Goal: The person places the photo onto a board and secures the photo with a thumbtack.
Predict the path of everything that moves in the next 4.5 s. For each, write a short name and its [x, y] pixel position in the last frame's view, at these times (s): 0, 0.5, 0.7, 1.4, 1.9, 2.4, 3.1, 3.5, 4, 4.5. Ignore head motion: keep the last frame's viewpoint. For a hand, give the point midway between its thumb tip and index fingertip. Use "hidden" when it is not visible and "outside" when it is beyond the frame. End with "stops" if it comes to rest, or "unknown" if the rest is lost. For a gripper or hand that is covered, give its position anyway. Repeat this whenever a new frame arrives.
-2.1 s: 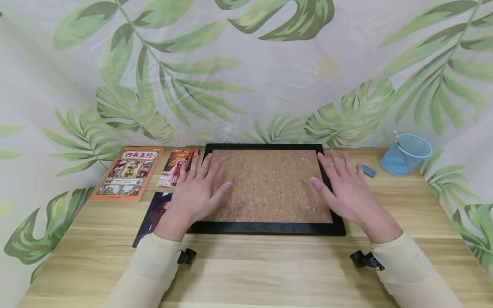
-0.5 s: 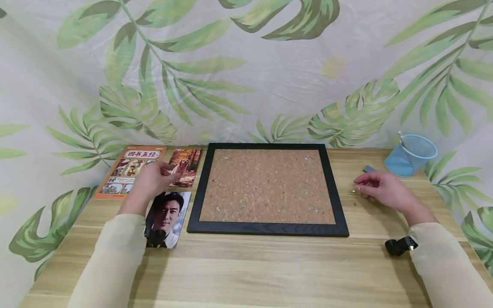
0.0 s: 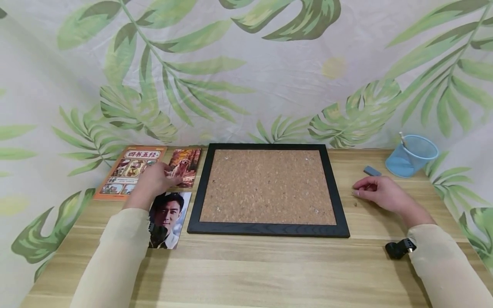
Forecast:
golden retriever autumn photo: [183, 168] [183, 168] [182, 169] [178, 168] [184, 171] [203, 175] [229, 178] [239, 181] [241, 181] [243, 181]
small metal thumbtack: [354, 191] [353, 192] [353, 192] [353, 190] [353, 187] [348, 184] [333, 180] [318, 177] [294, 174] [273, 169]
left hand: [167, 174] [166, 177] [165, 178] [157, 165] [163, 165] [183, 168] [210, 174] [220, 176] [223, 179] [225, 179]
right hand: [343, 190] [341, 191] [341, 191] [343, 190] [342, 187] [339, 183] [323, 179] [309, 177] [285, 174] [265, 169]

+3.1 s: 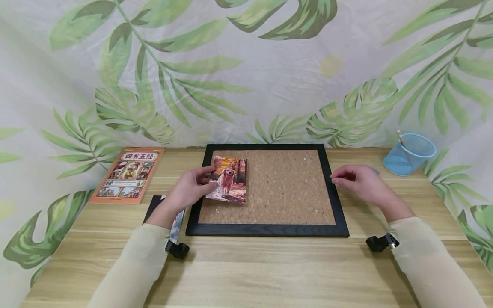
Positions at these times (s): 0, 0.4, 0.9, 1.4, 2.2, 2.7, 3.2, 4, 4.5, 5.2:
golden retriever autumn photo: [227, 179] [237, 182] [240, 182] stops
small metal thumbtack: [332, 180] [317, 177] [293, 174] [271, 169] [247, 167] [244, 163] stops
left hand: [208, 175] [218, 177] [221, 180] stops
right hand: [322, 179] [308, 177] [284, 175] [263, 169] [239, 166] [236, 163] [235, 161] [237, 162] stops

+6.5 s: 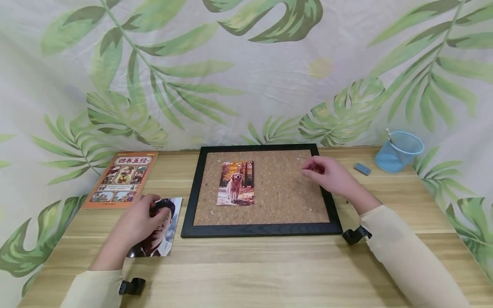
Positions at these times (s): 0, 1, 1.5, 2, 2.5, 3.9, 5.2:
portrait photo of a man: [156, 228] [155, 228] [158, 226] [159, 216] [184, 203] [267, 185] [281, 184]
small metal thumbtack: [347, 203] [347, 202] [347, 202] [346, 202] [347, 202] [337, 193] [295, 172]
left hand: [158, 203] [143, 209] [144, 207] [144, 199] [163, 189] [247, 177] [261, 176]
right hand: [293, 172] [333, 196] [335, 199] [335, 199] [336, 200] [327, 194] [286, 173]

